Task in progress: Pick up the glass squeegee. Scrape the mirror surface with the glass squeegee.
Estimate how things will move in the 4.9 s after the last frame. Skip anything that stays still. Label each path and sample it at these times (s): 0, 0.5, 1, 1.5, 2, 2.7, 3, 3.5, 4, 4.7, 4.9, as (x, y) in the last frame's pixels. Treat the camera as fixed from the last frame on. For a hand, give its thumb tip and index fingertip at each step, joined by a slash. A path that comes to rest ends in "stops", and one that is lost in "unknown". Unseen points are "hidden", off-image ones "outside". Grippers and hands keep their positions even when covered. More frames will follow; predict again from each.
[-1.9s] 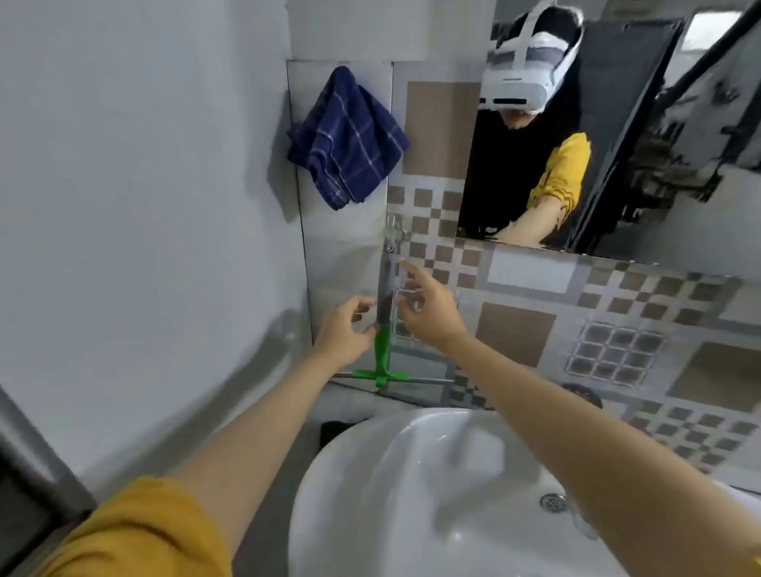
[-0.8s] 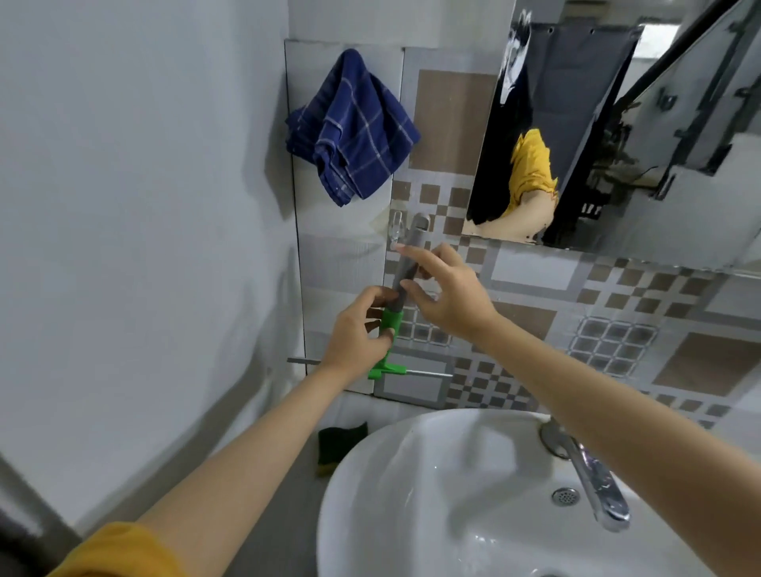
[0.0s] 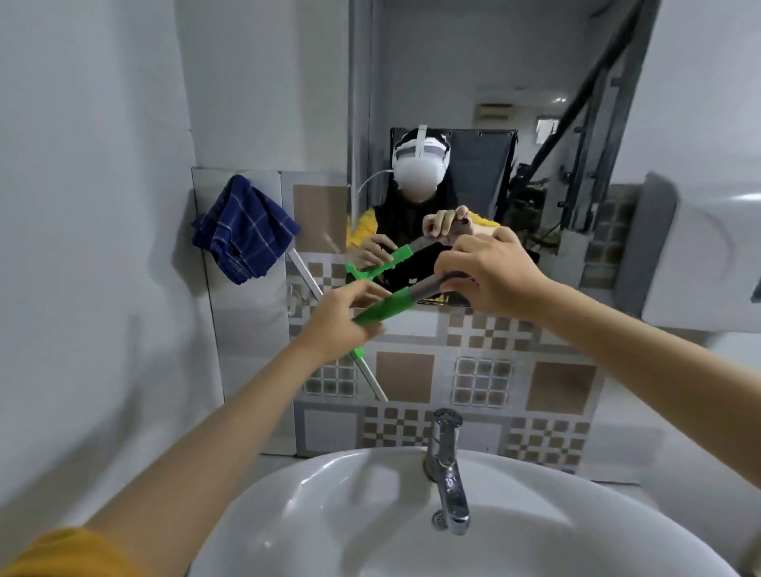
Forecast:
green and grey squeegee: (383, 309) (466, 285) (492, 145) outside outside outside outside outside outside outside outside
left hand: (386, 327)/(390, 298) (435, 299)/(449, 273) (433, 191)/(428, 139) (384, 166)/(361, 92) (361, 190)/(352, 121) (349, 184)/(355, 123) (348, 184)/(353, 124) (349, 193)/(348, 132) (350, 189)/(349, 121) (349, 200)/(348, 138) (343, 199)/(347, 135)
right hand: (444, 284)/(444, 277) (496, 292)/(493, 279) (523, 163)/(518, 146) outside outside outside outside outside outside outside (641, 11)/(647, 7)

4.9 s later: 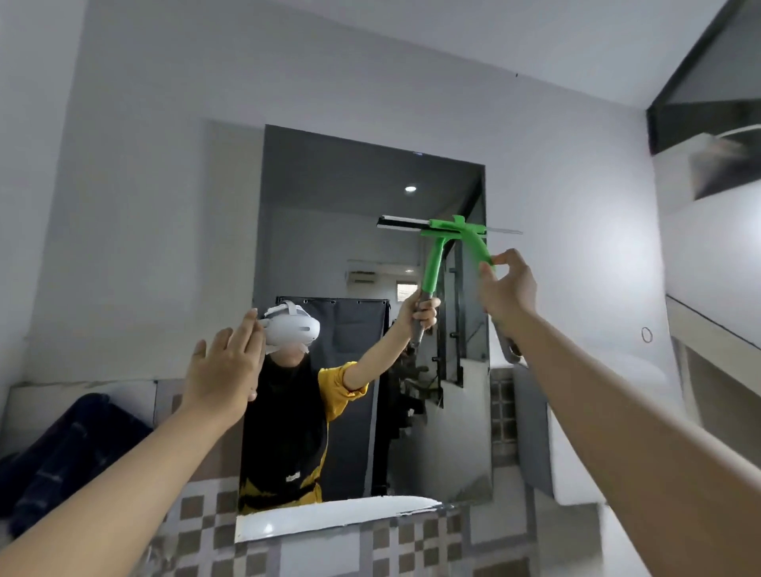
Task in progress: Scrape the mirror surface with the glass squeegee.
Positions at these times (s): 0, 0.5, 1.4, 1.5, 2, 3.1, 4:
green and grey squeegee: (476, 244) (434, 258) (324, 277) (317, 285) (346, 292) (472, 315) (463, 340)
left hand: (239, 408)/(249, 338) (234, 410)/(247, 340) (259, 408)/(253, 339) (258, 426)/(251, 347) (245, 450)/(243, 365) (250, 435)/(247, 363) (256, 435)/(251, 356)
right hand: (486, 263)/(488, 260) (434, 276)/(434, 279) (319, 300)/(322, 301) (314, 311)/(320, 310) (363, 318)/(369, 303) (494, 350)/(498, 334) (462, 360)/(467, 362)

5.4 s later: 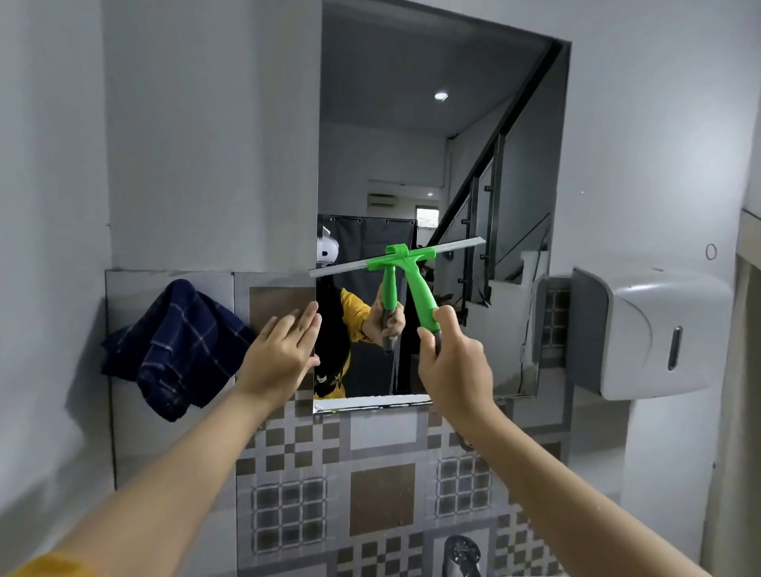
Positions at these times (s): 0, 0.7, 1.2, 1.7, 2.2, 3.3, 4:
green and grey squeegee: (421, 294) (460, 300) (515, 329) (517, 353) (491, 359) (392, 386) (408, 394)
left hand: (305, 372)/(310, 322) (318, 361)/(311, 323) (317, 361)/(309, 323) (316, 364)/(308, 325) (306, 377)/(309, 326) (315, 408)/(302, 349) (317, 405)/(292, 358)
right hand: (425, 329)/(434, 322) (479, 337)/(481, 319) (531, 366)/(535, 348) (519, 390)/(527, 382) (478, 374)/(487, 381) (379, 422)/(387, 415) (406, 435)/(415, 423)

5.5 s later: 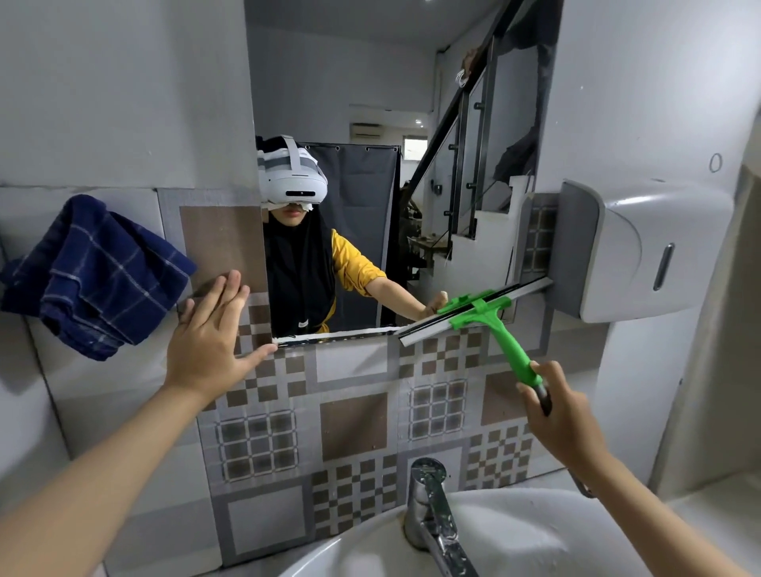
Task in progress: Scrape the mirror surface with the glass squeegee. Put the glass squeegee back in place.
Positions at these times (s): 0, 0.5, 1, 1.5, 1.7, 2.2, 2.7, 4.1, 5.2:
green and grey squeegee: (510, 347) (501, 353) (459, 348) (356, 371) (339, 385) (351, 396) (370, 410) (236, 421) (208, 503)
left hand: (273, 345)/(243, 292) (274, 349)/(243, 293) (271, 350)/(245, 291) (264, 353)/(247, 293) (252, 357)/(243, 294) (238, 362)/(231, 291) (239, 355)/(235, 291) (234, 464)/(222, 435) (213, 533)/(202, 495)
right hand: (522, 391)/(531, 377) (497, 382)/(511, 382) (449, 363)/(454, 372) (336, 397)/(344, 401) (318, 413)/(325, 417) (337, 430)/(345, 429) (365, 447)/(373, 441) (235, 373)/(253, 326) (193, 469)/(202, 412)

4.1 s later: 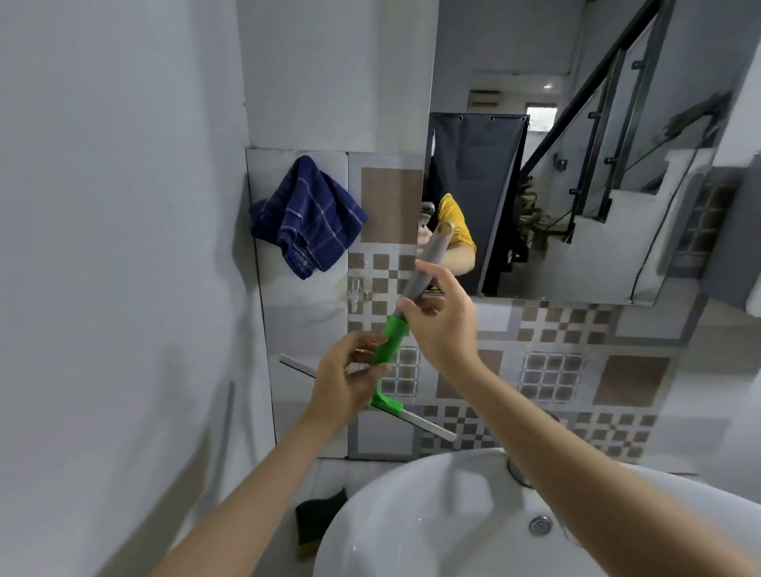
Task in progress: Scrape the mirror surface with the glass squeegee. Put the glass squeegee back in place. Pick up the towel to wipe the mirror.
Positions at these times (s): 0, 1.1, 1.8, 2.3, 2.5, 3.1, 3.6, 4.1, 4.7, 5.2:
green and grey squeegee: (391, 338) (351, 400) (354, 391) stops
blue plaid towel: (307, 218) (307, 218) (309, 211) (306, 215) (306, 197) (341, 254) (416, 262) (544, 225) (562, 205) (554, 186)
left hand: (391, 367)/(385, 344) (357, 421)/(349, 393) (280, 161)/(287, 154) (284, 174)/(292, 154) (287, 143)/(300, 132) (339, 169)/(350, 158) (423, 173)/(433, 158) (579, 127)/(588, 121) (606, 109)/(622, 111) (585, 113)/(587, 102)
right hand: (399, 300)/(415, 266) (347, 372)/(355, 332) (328, 184)/(326, 163) (321, 173)/(316, 153) (322, 153)/(313, 126) (361, 199)/(366, 178) (460, 197)/(480, 170) (628, 190)/(634, 123) (596, 161)/(593, 133) (601, 114)/(574, 108)

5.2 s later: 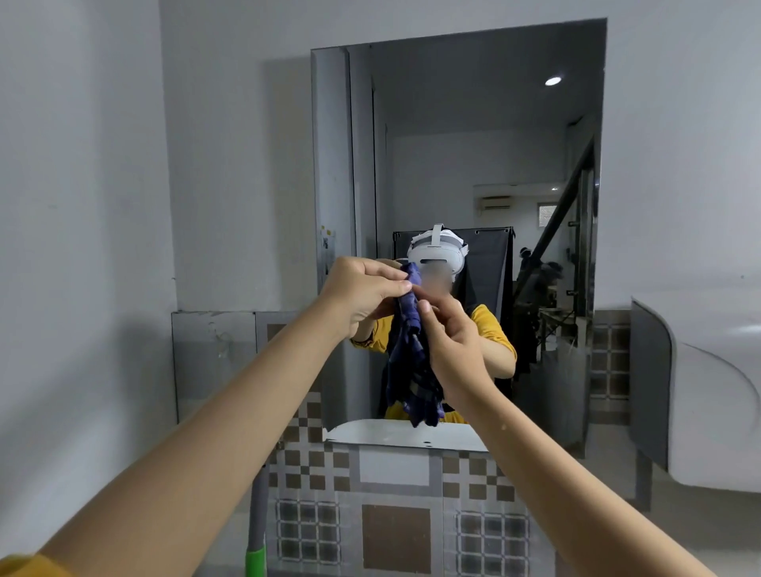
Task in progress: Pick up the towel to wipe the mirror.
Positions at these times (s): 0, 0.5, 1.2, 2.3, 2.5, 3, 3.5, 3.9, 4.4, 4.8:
blue plaid towel: (413, 347) (406, 291) (373, 115) (468, 84) (539, 74) (498, 116) (353, 152) (465, 150) (543, 186) (392, 206)
left hand: (410, 292)/(410, 283) (406, 251)/(412, 237) (338, 271)/(315, 190) (334, 293)/(318, 192) (328, 309)/(318, 204) (334, 300)/(321, 200) (338, 324)/(324, 241) (332, 331)/(321, 249) (334, 370)/(328, 291) (325, 387)/(320, 302)
right hand: (414, 297)/(403, 286) (396, 283)/(415, 245) (329, 107)/(335, 76) (412, 83)/(426, 33) (481, 64)/(506, 16) (447, 97)/(489, 53) (308, 179)/(300, 132) (413, 171)/(414, 120) (491, 170)/(529, 127) (342, 213)/(355, 165)

